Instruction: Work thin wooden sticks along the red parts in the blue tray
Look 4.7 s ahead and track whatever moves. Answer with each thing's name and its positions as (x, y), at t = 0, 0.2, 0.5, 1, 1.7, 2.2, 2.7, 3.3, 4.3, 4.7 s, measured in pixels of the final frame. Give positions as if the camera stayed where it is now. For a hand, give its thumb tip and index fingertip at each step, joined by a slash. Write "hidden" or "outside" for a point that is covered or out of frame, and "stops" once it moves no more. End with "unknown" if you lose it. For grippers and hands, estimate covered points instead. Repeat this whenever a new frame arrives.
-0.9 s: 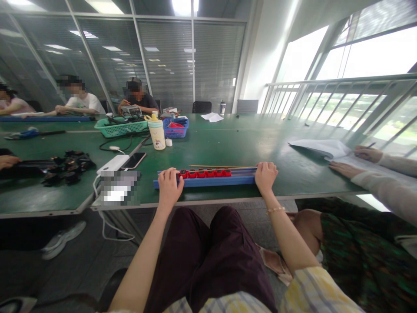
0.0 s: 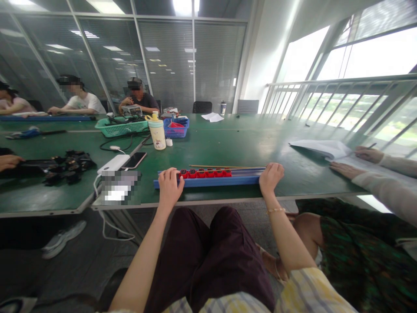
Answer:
right hand: (271, 165)/(266, 167) (272, 166)/(268, 167) (276, 166)/(270, 168) (267, 164)/(264, 166) (253, 161)/(252, 166) (242, 161)/(247, 166) (245, 166)/(244, 165) (250, 166)/(246, 169) stops

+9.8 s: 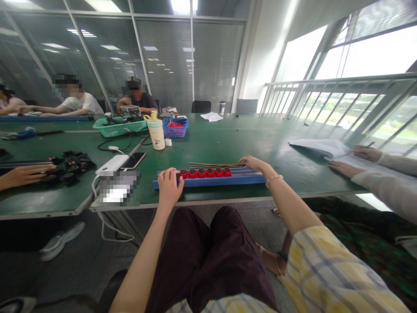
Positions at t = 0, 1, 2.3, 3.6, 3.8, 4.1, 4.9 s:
bunch of thin wooden sticks: (220, 164) (221, 165) (227, 152) (226, 158) (226, 158) (222, 158) (212, 167)
right hand: (245, 167)/(239, 163) (247, 168)/(243, 170) (249, 154)/(245, 153) (251, 167)/(249, 169) (251, 166)/(249, 169) (249, 166)/(248, 168) (242, 171)/(241, 169)

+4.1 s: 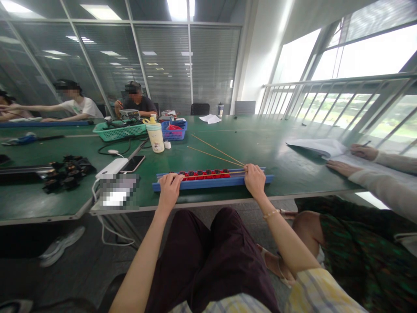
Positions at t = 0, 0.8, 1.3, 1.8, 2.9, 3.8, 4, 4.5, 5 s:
bunch of thin wooden sticks: (219, 160) (209, 169) stops
right hand: (246, 167)/(245, 169) (238, 172)/(238, 170) (238, 171)/(239, 171) (238, 171)/(238, 171) (239, 170)/(238, 169) stops

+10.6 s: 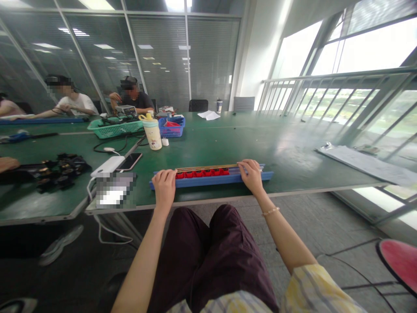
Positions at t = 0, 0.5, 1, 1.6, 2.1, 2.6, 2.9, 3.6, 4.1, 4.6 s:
right hand: (240, 166)/(236, 164) (239, 168)/(236, 167) (240, 168)/(237, 169) (250, 163)/(250, 162) (251, 163)/(250, 163) (248, 163)/(246, 164) (246, 164)/(244, 164) (252, 163)/(248, 163) (254, 164)/(253, 162) (257, 165)/(254, 165)

